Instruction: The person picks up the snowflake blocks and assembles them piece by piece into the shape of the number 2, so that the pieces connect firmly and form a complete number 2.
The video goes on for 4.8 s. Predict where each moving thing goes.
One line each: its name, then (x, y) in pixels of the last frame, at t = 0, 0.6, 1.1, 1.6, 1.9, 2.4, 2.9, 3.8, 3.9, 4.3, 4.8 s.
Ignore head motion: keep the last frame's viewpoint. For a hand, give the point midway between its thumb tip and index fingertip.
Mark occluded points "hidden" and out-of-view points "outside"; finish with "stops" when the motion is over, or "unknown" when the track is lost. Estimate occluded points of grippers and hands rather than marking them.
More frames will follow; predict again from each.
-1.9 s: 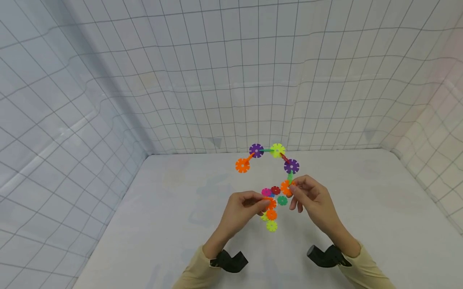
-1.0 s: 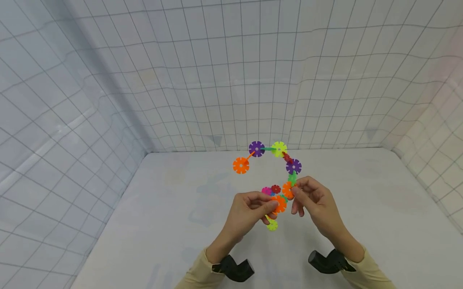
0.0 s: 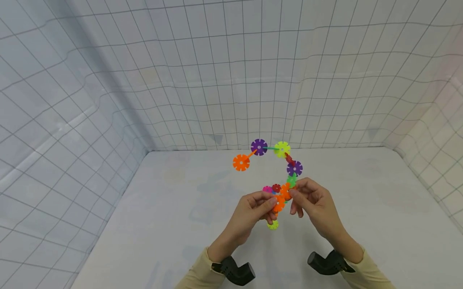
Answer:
curved chain of multicolored snowflake blocks: (289, 158) (292, 157) (292, 158) (293, 159) (292, 160) (294, 162) (294, 162) (307, 153) (304, 155) (290, 161) (279, 162)

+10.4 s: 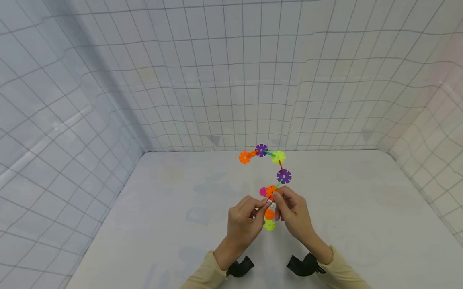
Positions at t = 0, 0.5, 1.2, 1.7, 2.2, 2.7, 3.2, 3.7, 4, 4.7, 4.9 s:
curved chain of multicolored snowflake blocks: (281, 166) (284, 161) (293, 156) (294, 156) (296, 155) (296, 156) (296, 157) (296, 157) (298, 159) (308, 160) (311, 158)
orange snowflake block: hidden hidden (248, 207) (247, 208) (250, 203) (265, 204) (270, 207) (269, 205) (267, 202) (268, 202) (264, 201)
purple snowflake block: (267, 201) (270, 197) (279, 193) (283, 197) (285, 196) (283, 196) (280, 196) (278, 196) (275, 194) (280, 191) (282, 189)
left hand: (262, 204) (254, 202) (241, 209) (241, 208) (243, 203) (255, 204) (259, 208) (260, 206) (257, 203) (258, 200) (255, 200)
right hand: (268, 200) (270, 195) (280, 190) (284, 193) (286, 192) (284, 193) (280, 193) (279, 194) (277, 195) (281, 193) (284, 190)

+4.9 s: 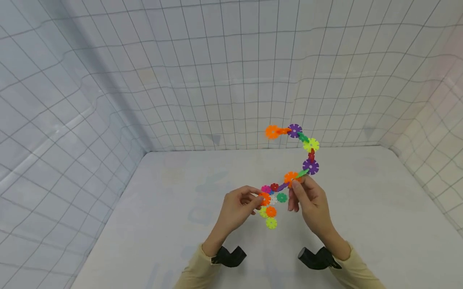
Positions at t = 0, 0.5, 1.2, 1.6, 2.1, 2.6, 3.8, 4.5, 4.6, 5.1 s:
curved chain of multicolored snowflake blocks: (311, 156) (312, 155) (306, 158) (306, 160) (307, 159) (304, 161) (302, 166) (298, 167) (300, 166) (293, 162)
orange snowflake block: (264, 199) (249, 209) stops
purple snowflake block: (282, 187) (284, 186) (279, 193) (279, 196) (280, 196) (277, 197) stops
dark green snowflake block: hidden (240, 214) (263, 207) (269, 208) stops
left hand: (255, 198) (238, 211) (252, 207) (257, 209) (257, 207) (258, 206) (255, 203) (257, 203) stops
right hand: (284, 188) (285, 187) (281, 192) (280, 194) (280, 192) (278, 194) (275, 200) stops

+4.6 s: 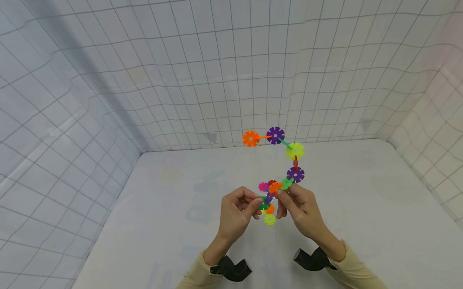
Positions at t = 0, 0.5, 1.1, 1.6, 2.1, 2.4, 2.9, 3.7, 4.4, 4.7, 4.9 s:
curved chain of multicolored snowflake blocks: (295, 163) (289, 159) (271, 150) (282, 150) (288, 146) (289, 145) (292, 144) stops
orange snowflake block: (245, 207) (245, 207) (245, 207) (245, 207) (245, 207) (247, 207) (248, 207) (247, 205) (252, 192) (256, 197) (260, 200)
purple snowflake block: (269, 197) (270, 195) (266, 190) (271, 185) (276, 182) stops
dark green snowflake block: (264, 203) (265, 203) (264, 199) (265, 194) (270, 191) stops
left hand: (254, 201) (256, 202) (253, 198) (247, 190) (239, 205) (239, 208) (241, 206) (241, 204) (246, 191) (252, 194) (255, 198)

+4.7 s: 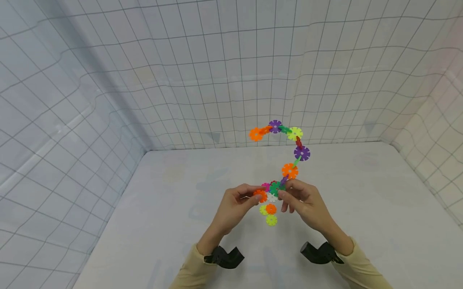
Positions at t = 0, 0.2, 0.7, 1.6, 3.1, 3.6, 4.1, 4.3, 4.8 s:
orange snowflake block: (260, 195) (265, 198) (268, 202) (267, 199) (267, 197) (267, 196) (270, 196) stops
left hand: (255, 194) (258, 197) (261, 201) (257, 194) (260, 201) (259, 199) (263, 202) (263, 202) (264, 206)

